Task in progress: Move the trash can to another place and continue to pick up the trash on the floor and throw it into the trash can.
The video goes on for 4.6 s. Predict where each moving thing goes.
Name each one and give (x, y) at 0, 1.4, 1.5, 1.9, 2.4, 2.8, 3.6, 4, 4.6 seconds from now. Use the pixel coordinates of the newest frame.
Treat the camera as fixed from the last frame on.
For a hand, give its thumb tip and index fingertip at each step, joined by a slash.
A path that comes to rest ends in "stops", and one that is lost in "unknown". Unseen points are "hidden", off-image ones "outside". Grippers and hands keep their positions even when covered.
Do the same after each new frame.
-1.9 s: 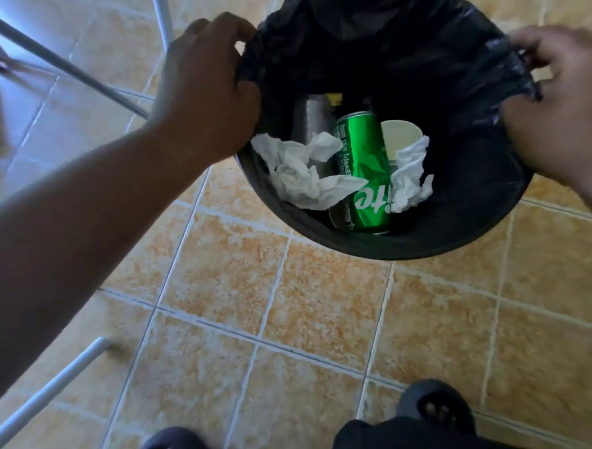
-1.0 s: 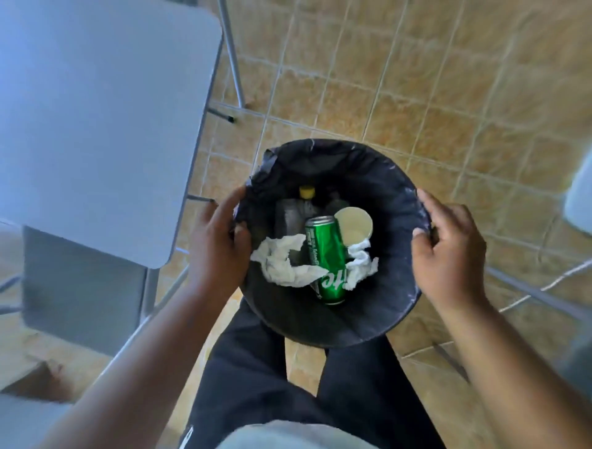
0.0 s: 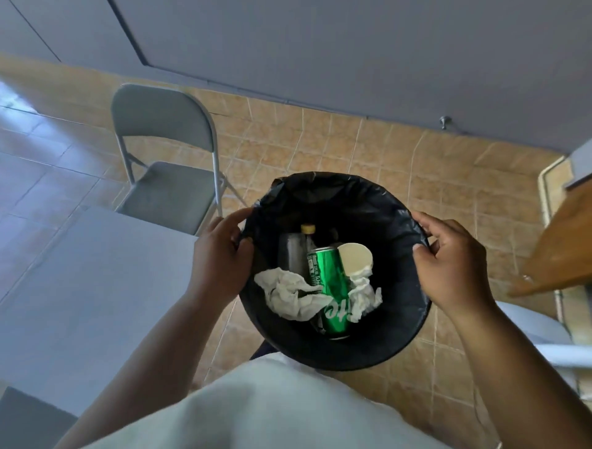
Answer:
trash can with black liner: (335, 268) (270, 28) (259, 20) outside outside outside outside outside outside
left hand: (244, 237)/(253, 207) (215, 9)/outside (203, 3)/outside outside outside outside outside outside outside
right hand: (424, 246)/(416, 211) outside outside outside outside outside outside outside outside

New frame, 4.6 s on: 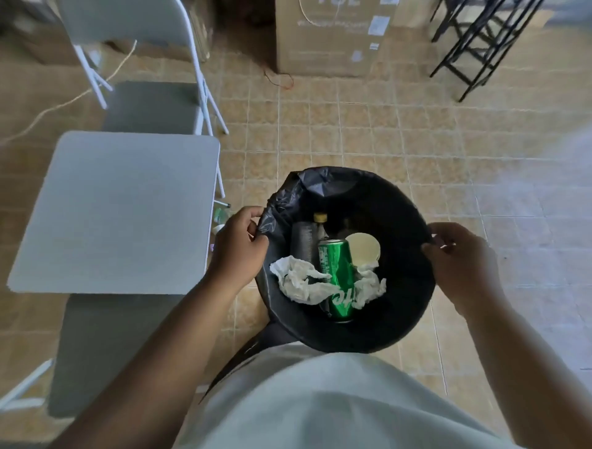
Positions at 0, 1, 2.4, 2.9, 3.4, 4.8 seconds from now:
trash can with black liner: (345, 259) (311, 219) (275, 192) stops
red Coca-Cola can: (232, 263) (232, 263) (232, 263) (232, 263) (232, 263) (212, 240)
white paper cup: (222, 238) (222, 238) (222, 238) (222, 238) (222, 238) (219, 214)
left hand: (260, 238)/(269, 214) (266, 225)/(260, 214) (246, 197)/(241, 189) (233, 200)/(226, 198) (230, 247)/(220, 256) (223, 241)/(211, 245)
right hand: (427, 248)/(420, 232) (341, 186)/(334, 181) (298, 177)/(294, 175) (280, 183)/(283, 172) (232, 232)/(232, 226) (222, 220)/(224, 208)

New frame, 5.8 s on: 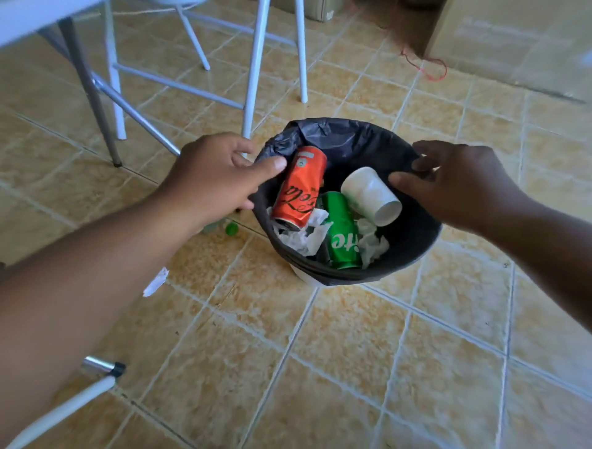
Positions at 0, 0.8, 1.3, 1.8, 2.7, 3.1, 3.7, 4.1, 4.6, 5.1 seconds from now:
trash can with black liner: (347, 202) (347, 202) (347, 202) (347, 202) (347, 202) (347, 202) (347, 202) (346, 201) (350, 210) (395, 227)
small crumpled paper ball: (155, 281) (155, 281) (158, 270) (158, 275) (191, 190) (303, 184) (325, 248) stops
clear plastic bottle with green label: (213, 225) (213, 225) (213, 225) (199, 225) (286, 163) (378, 179) (374, 197) stops
left hand: (285, 158)/(259, 146) (143, 230)/(124, 227) (163, 278)/(156, 258) (149, 281)/(152, 266) (195, 190)/(179, 181) (307, 190)/(293, 174) (305, 195)/(296, 177) (269, 174)/(264, 149) (270, 168)/(267, 149) (283, 177)/(276, 162)
right hand: (391, 177)/(409, 161) (148, 217)/(168, 191) (225, 236)/(215, 218) (219, 248)/(213, 233) (345, 211)/(327, 185) (422, 233)/(416, 207) (415, 214)/(417, 205) (430, 188)/(432, 168) (428, 192)/(425, 175) (545, 216)/(541, 194)

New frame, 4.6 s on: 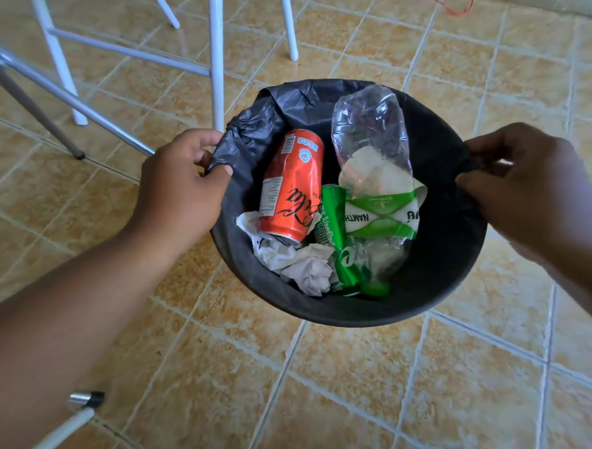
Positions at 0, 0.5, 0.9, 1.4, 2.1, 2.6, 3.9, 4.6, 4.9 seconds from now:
trash can with black liner: (349, 202) (406, 243) hidden hidden hidden hidden hidden outside outside
left hand: (230, 160)/(225, 132) (217, 198)/(208, 169) unknown
right hand: (458, 177)/(454, 153) outside unknown

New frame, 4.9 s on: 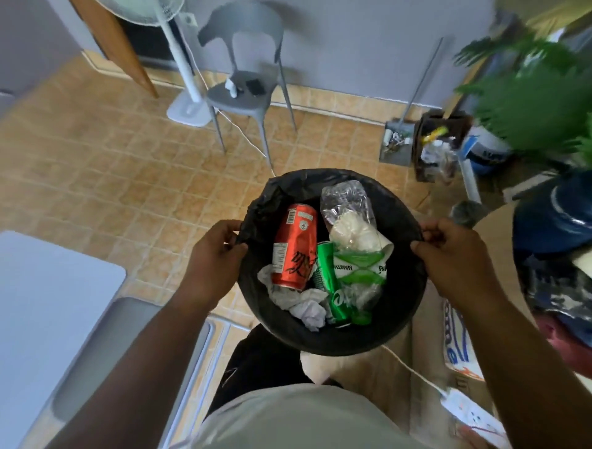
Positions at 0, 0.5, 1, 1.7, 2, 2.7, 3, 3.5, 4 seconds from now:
trash can with black liner: (333, 261) (251, 149) (187, 111) (116, 109) (79, 123) (84, 167) (121, 195) (144, 232) (129, 243)
left hand: (241, 245)/(250, 229) (178, 151)/(182, 134) (123, 129)/(123, 116) (74, 145)/(60, 125) (35, 162)/(19, 147) (56, 207)/(48, 205) (107, 231)/(96, 227) (140, 259)/(130, 260) (128, 263)/(121, 271)
right hand: (412, 242)/(410, 231) (311, 130)/(306, 116) (226, 83)/(219, 76) (133, 81)/(123, 79) (99, 92)/(88, 89) (104, 140)/(92, 137) (136, 172)/(124, 169) (151, 209)/(144, 208) (141, 221)/(133, 222)

